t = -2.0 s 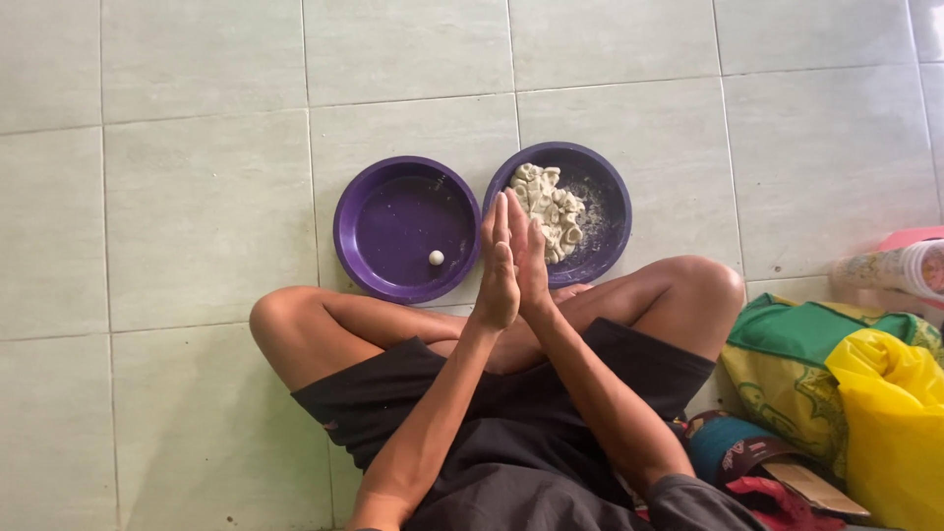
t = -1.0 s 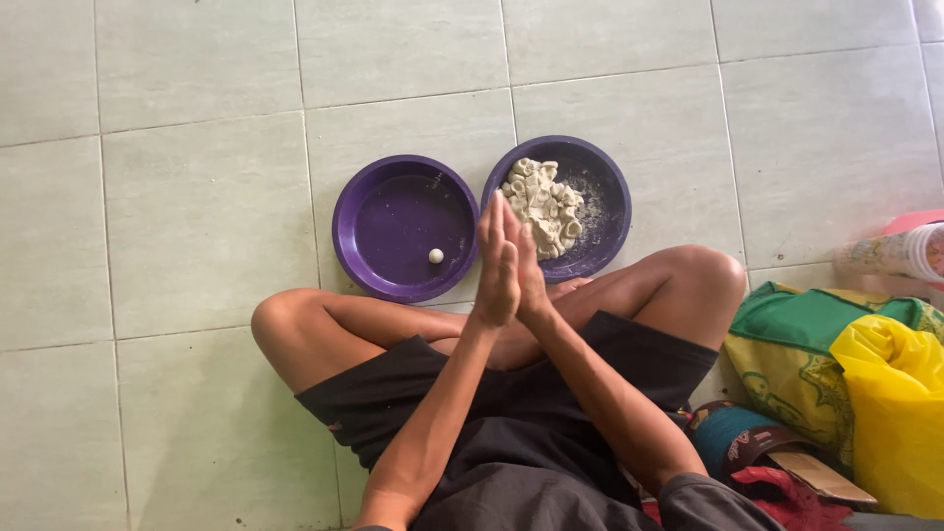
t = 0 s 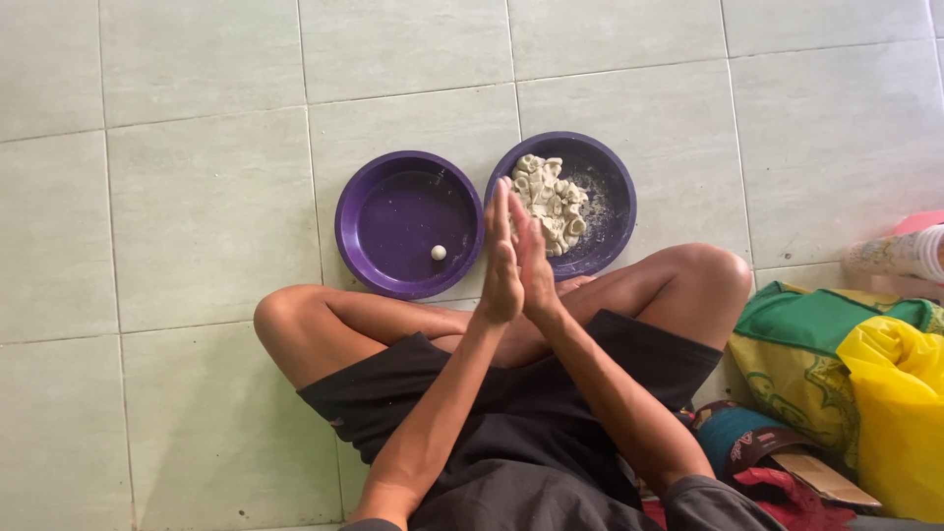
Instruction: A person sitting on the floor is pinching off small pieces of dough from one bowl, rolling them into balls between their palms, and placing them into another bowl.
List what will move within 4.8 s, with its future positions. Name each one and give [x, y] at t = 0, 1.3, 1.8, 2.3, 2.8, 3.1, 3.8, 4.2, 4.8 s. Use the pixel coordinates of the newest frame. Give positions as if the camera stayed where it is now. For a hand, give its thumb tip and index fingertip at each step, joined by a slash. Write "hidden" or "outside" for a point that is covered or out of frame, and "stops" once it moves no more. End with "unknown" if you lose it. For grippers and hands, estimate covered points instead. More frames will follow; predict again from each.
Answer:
right hand: [531, 218]/[506, 187] [540, 221]/[510, 186] [548, 222]/[522, 183] [526, 228]/[505, 195] [542, 224]/[507, 184] [547, 232]/[513, 183] stops

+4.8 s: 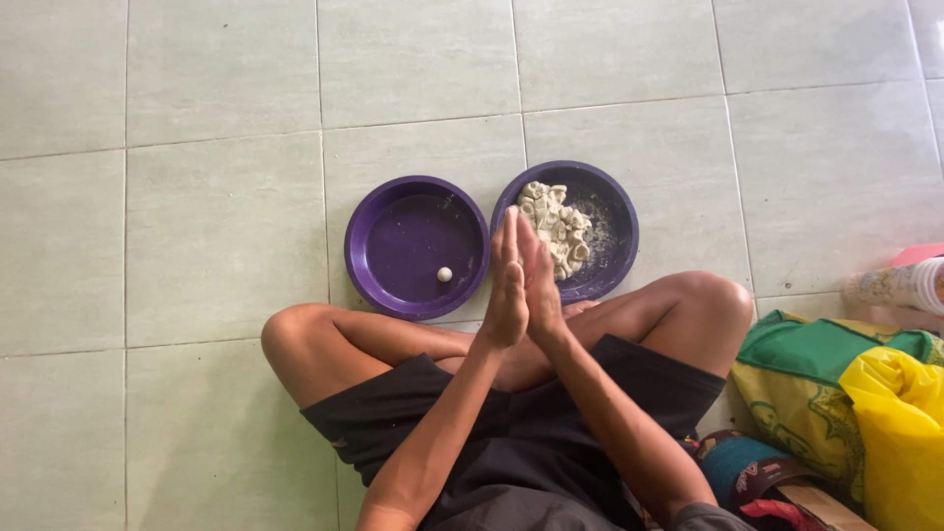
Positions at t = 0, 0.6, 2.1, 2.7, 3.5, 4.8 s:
left hand: [513, 261]/[512, 208] [535, 262]/[521, 216] [483, 233]/[499, 189] [484, 246]/[491, 199] [509, 263]/[503, 216] [475, 250]/[463, 204]
right hand: [556, 249]/[520, 205] [559, 247]/[522, 205] [553, 242]/[516, 209] [542, 257]/[505, 219] [528, 251]/[500, 230] [506, 254]/[482, 242]

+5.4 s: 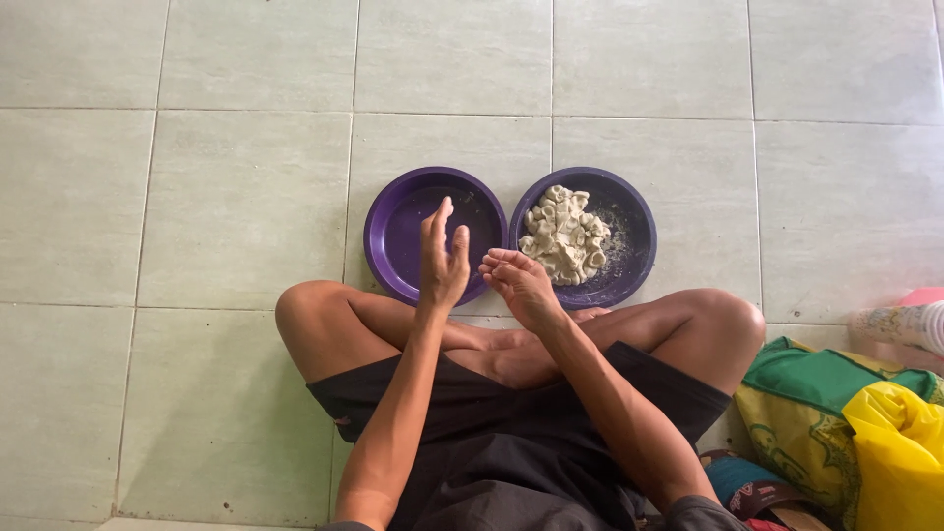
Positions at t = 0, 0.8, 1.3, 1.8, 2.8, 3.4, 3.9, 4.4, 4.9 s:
left hand: [462, 229]/[449, 198] [497, 257]/[501, 240] [548, 272]/[558, 237] [549, 274]/[554, 245] [573, 261]/[572, 248] [575, 266]/[572, 250] [574, 259]/[566, 256] [528, 255]/[535, 233] [555, 270]/[558, 258]
right hand: [493, 272]/[490, 251] [547, 266]/[539, 252] [561, 273]/[564, 255] [572, 262]/[573, 253] [579, 245]/[577, 245] [568, 256]/[571, 249] [604, 248]/[602, 243] [583, 248]/[574, 244] [599, 246]/[586, 241]

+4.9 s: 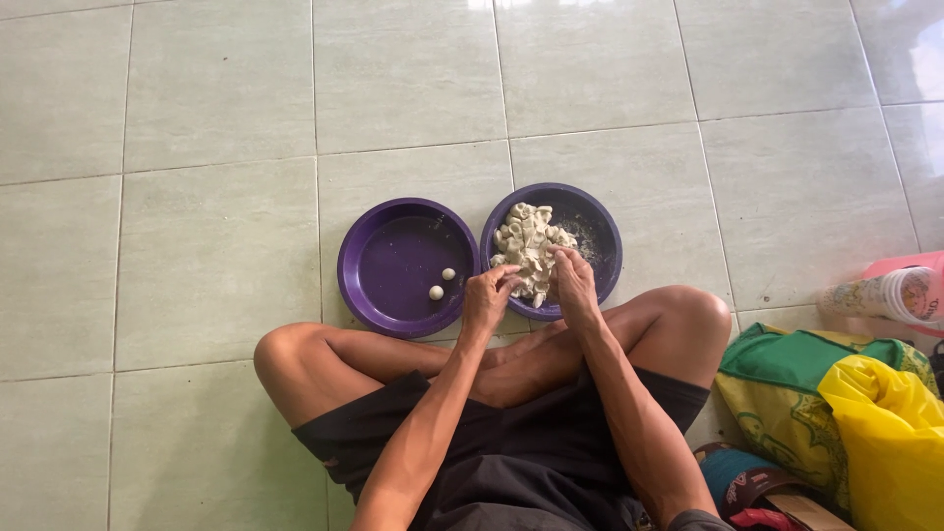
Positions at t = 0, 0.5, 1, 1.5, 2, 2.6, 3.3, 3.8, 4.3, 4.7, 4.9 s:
left hand: [523, 280]/[524, 268] [516, 268]/[529, 258] [503, 261]/[501, 238] [502, 284]/[510, 243] [501, 274]/[493, 238] [504, 274]/[498, 226] [506, 286]/[505, 234] [503, 285]/[493, 239] [518, 299]/[507, 241] [525, 292]/[508, 246] [517, 287]/[516, 249]
right hand: [562, 251]/[549, 248] [555, 254]/[548, 244] [530, 253]/[498, 254] [534, 248]/[514, 238] unknown

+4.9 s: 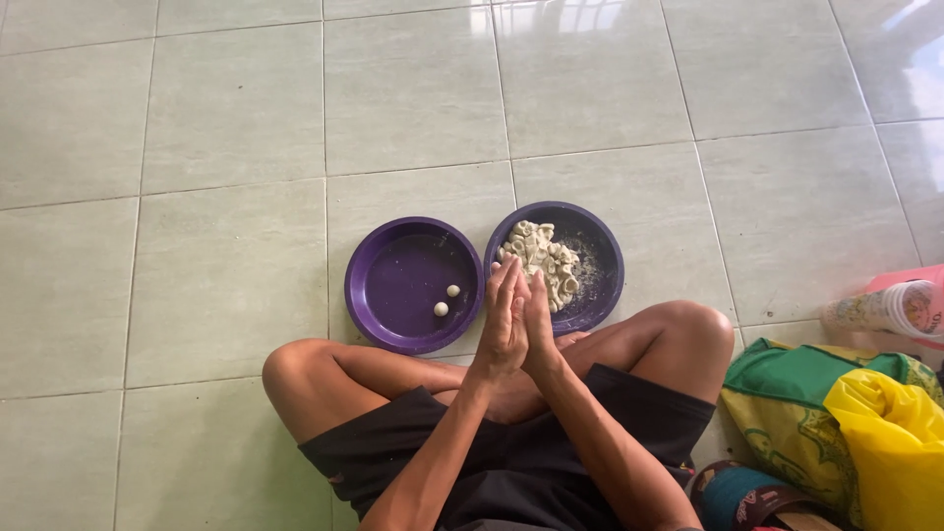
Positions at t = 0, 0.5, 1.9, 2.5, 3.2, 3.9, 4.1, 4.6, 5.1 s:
left hand: [520, 295]/[519, 257] [505, 283]/[499, 239] [508, 295]/[500, 244] [500, 297]/[489, 245] [465, 295]/[454, 249] [450, 290]/[439, 249] [472, 294]/[452, 259] [451, 296]/[436, 252] [394, 270]/[400, 216]
right hand: [527, 275]/[500, 264] [528, 278]/[501, 267] [531, 278]/[503, 266] [520, 276]/[493, 264] [496, 274]/[468, 262] [490, 277]/[463, 264] [491, 269]/[464, 257] [484, 271]/[458, 259] [475, 243]/[449, 236]

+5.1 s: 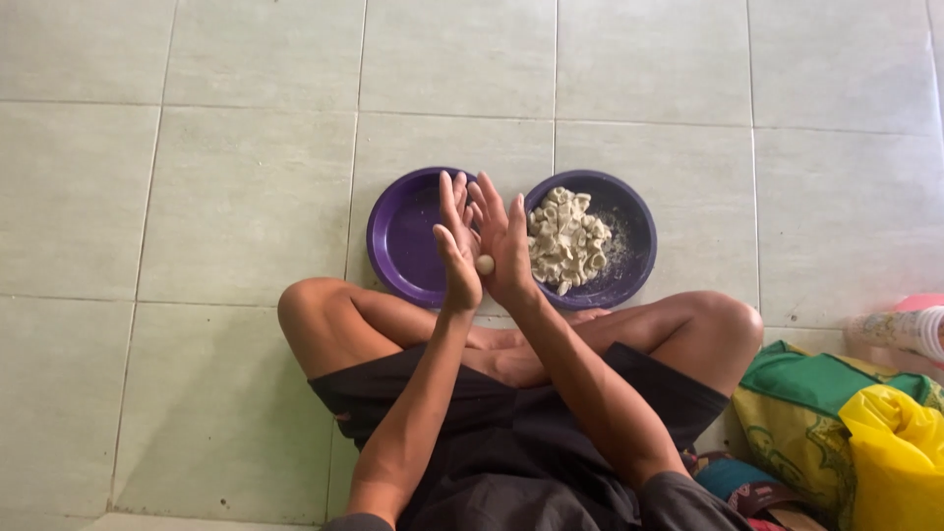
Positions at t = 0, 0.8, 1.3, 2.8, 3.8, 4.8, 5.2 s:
left hand: [434, 227]/[444, 175] [472, 249]/[463, 200] [497, 256]/[482, 217] [477, 248]/[470, 209] [489, 254]/[480, 211] [502, 261]/[489, 216] [492, 247]/[482, 208]
right hand: [511, 214]/[484, 204] [508, 237]/[481, 223] [519, 233]/[491, 218] [514, 237]/[485, 219] [515, 238]/[486, 221] [504, 229]/[473, 213] [510, 229]/[479, 212]

